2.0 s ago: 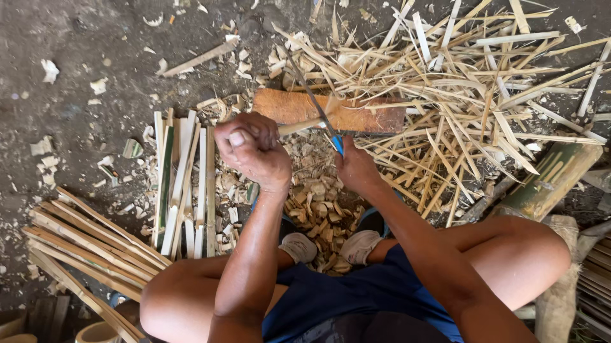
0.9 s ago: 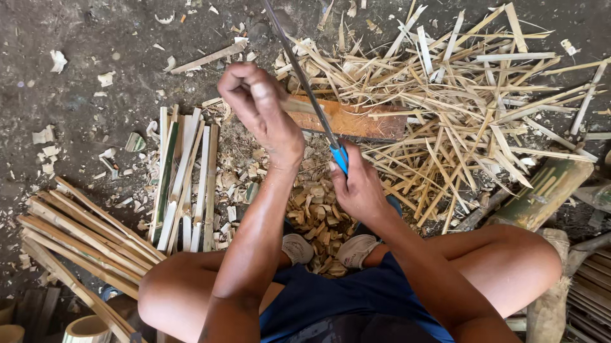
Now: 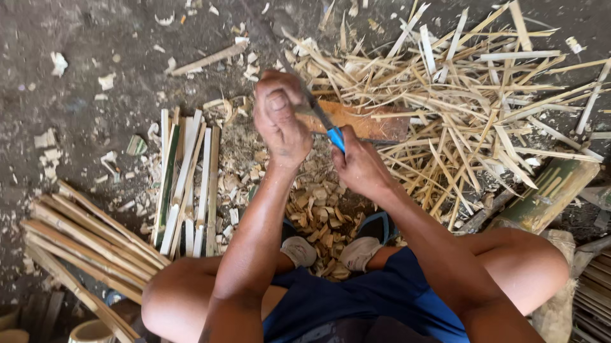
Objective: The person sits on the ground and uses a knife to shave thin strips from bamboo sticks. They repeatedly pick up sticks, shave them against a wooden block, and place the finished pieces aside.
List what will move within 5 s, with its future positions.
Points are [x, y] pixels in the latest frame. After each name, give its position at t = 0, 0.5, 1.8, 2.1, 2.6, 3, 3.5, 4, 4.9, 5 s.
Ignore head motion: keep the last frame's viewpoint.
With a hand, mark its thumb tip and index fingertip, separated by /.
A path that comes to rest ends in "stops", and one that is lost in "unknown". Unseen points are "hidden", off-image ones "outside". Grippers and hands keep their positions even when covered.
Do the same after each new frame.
knife with blue handle: [307, 95] [294, 93] [324, 88] [326, 100] [346, 74] [342, 105] [344, 130] [341, 131] [353, 131] [352, 128]
split bamboo stick: [298, 107] [297, 108] hidden hidden hidden hidden hidden [325, 104] [291, 61] [288, 84]
left hand: [278, 97]/[299, 91] [261, 105]/[281, 100] [301, 72]/[305, 78] [288, 61]/[292, 66] [294, 60]/[296, 60] [299, 54]/[309, 59] [300, 55]/[308, 58] [274, 88]/[287, 56] [306, 63]/[300, 52] [284, 63]/[280, 53]
right hand: [340, 156]/[341, 149] [328, 151]/[334, 143] [340, 143]/[346, 130] [340, 147]/[345, 138] [350, 128]/[354, 124] [348, 133]/[350, 129] [347, 141]/[350, 134] [348, 162]/[360, 150] [355, 168]/[362, 166] [358, 166]/[363, 164]

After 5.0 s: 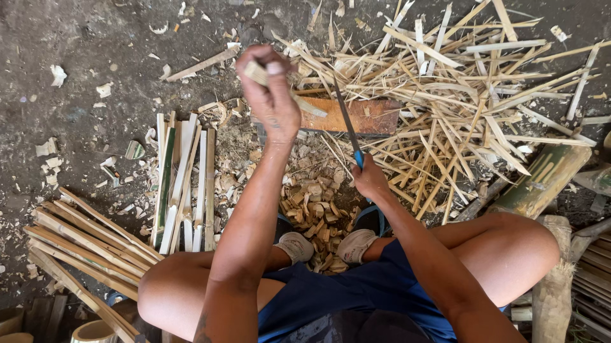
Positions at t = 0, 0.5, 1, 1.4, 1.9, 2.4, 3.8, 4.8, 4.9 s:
knife with blue handle: [349, 129] [320, 121] [279, 98] [308, 122] [343, 134] [328, 133] [311, 91] [305, 98] [306, 104]
split bamboo stick: [282, 89] [279, 113] [266, 117] [263, 118] [268, 107] [284, 115] [281, 94] [261, 100] [260, 99]
left hand: [277, 68]/[273, 59] [255, 105]/[246, 93] [245, 109]/[235, 100] [243, 107]/[230, 99] [230, 102]/[229, 80] [246, 125]/[265, 116] [260, 88]/[266, 71] [229, 91]/[249, 82] [226, 89]/[247, 80]
right hand: [355, 166]/[360, 163] [323, 155]/[329, 151] [326, 149]/[327, 139] [332, 156]/[338, 144] [352, 177]/[363, 163] [334, 153]/[340, 144] [329, 152]/[332, 139] [327, 159]/[331, 148] [325, 158]/[331, 148]

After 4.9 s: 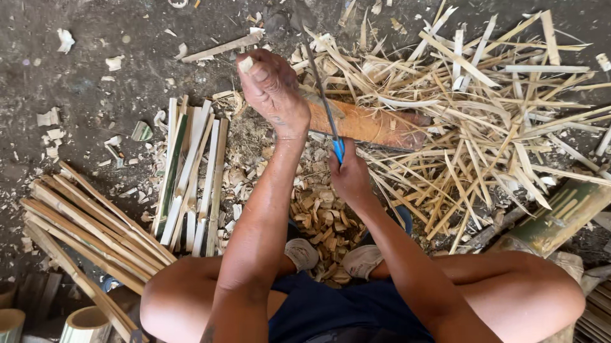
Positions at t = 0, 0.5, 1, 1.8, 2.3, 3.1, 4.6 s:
knife with blue handle: [324, 100] [350, 130] [309, 139] [244, 169] [255, 151] [378, 95] [331, 66]
split bamboo stick: [218, 187] [218, 187] [224, 185] [228, 184] [228, 167] [321, 66] [327, 82]
left hand: [255, 74]/[274, 68] [258, 48]/[278, 41] [242, 84]/[241, 79] [227, 210]/[227, 202] [227, 192]/[222, 185] [306, 23]/[305, 7] [318, 63]/[317, 60]
right hand: [337, 156]/[344, 147] [352, 167]/[361, 162] [326, 170]/[330, 167] [280, 200]/[284, 196] [286, 185]/[289, 180] [377, 156]/[382, 147] [368, 139]/[369, 123]

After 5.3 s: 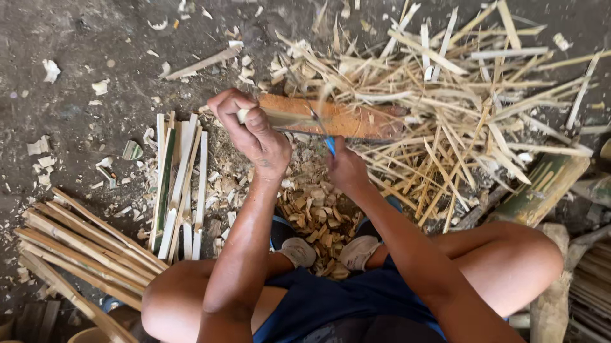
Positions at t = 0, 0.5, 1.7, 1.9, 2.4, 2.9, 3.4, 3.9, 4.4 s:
knife with blue handle: [320, 125] [314, 115] [341, 144] [331, 121] [317, 102] [311, 94] [330, 128] [335, 125] [329, 117]
split bamboo stick: [279, 119] [277, 125] [273, 111] [288, 117] [296, 121] [295, 123] [302, 121] [300, 130] [282, 119]
left hand: [252, 117]/[254, 106] [246, 116]/[252, 108] [238, 95]/[247, 70] [276, 104]/[275, 92] [298, 110]/[295, 101] [293, 111]/[292, 103] [288, 125]/[289, 108] [271, 134]/[276, 114] [242, 129]/[251, 112]
right hand: [326, 155]/[332, 148] [329, 159]/[333, 151] [350, 182]/[357, 175] [348, 175]/[355, 161] [341, 158]/[343, 146] [335, 156]/[339, 145] [333, 154]/[340, 147] [333, 155]/[340, 154] [345, 170]/[352, 159]

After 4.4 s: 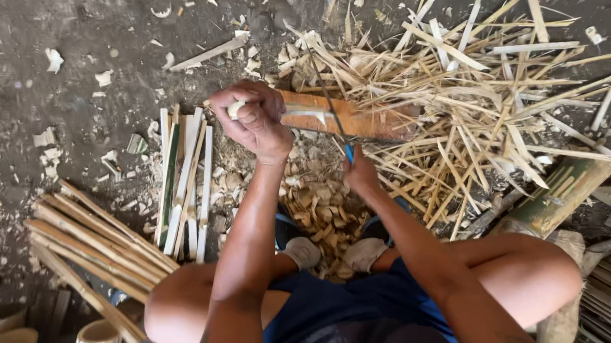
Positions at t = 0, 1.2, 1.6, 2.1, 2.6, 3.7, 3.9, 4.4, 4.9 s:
knife with blue handle: [332, 110] [312, 89] [331, 127] [332, 127] [332, 134] [334, 123] [340, 141] [345, 136] [349, 134]
split bamboo stick: [286, 111] hidden hidden hidden hidden [303, 114] [294, 110] [317, 173] [300, 79]
left hand: [245, 122]/[254, 105] [275, 69]/[261, 46] [283, 65]/[266, 42] [288, 51]/[269, 22] [280, 48]/[301, 40] [269, 89]/[288, 97] [262, 93]/[292, 91] [317, 123]/[324, 119] [314, 87]/[309, 68]
right hand: [349, 164]/[356, 152] [338, 147]/[343, 139] [339, 151]/[347, 143] [337, 146]/[345, 140] [338, 152]/[346, 143] [342, 162]/[349, 151] [351, 170]/[359, 156] [354, 174]/[361, 172] [355, 175]/[360, 174]

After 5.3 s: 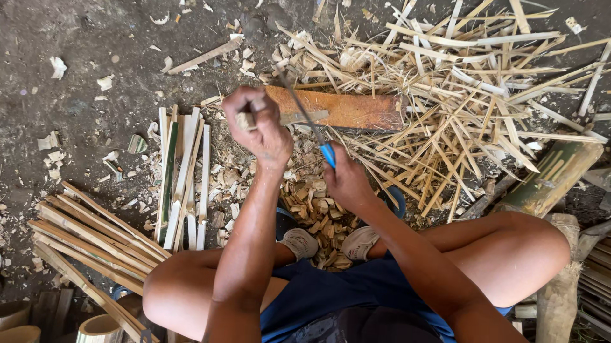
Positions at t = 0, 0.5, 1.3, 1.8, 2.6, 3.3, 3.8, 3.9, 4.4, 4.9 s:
knife with blue handle: [307, 119] [330, 122] [335, 127] [285, 99] [320, 113] [303, 103] [331, 129] [332, 129] [308, 120] [335, 115]
split bamboo stick: [284, 118] [279, 113] [267, 113] [227, 87] [250, 100] [247, 87] [254, 89] [257, 91] [286, 114] [281, 104]
left hand: [259, 99]/[261, 92] [246, 101]/[246, 96] [239, 91]/[233, 76] [238, 88]/[244, 80] [228, 80]/[239, 73] [211, 67]/[227, 66] [196, 42]/[209, 41] [201, 53]/[211, 44] [232, 112]/[259, 110] [222, 95]/[249, 103]
right hand: [330, 163]/[332, 148] [333, 149]/[336, 138] [344, 169]/[352, 159] [311, 155]/[314, 139] [330, 151]/[336, 144] [320, 155]/[327, 147] [336, 168]/[343, 166] [338, 172]/[345, 169] [321, 142]/[324, 133] [335, 141]/[343, 128]

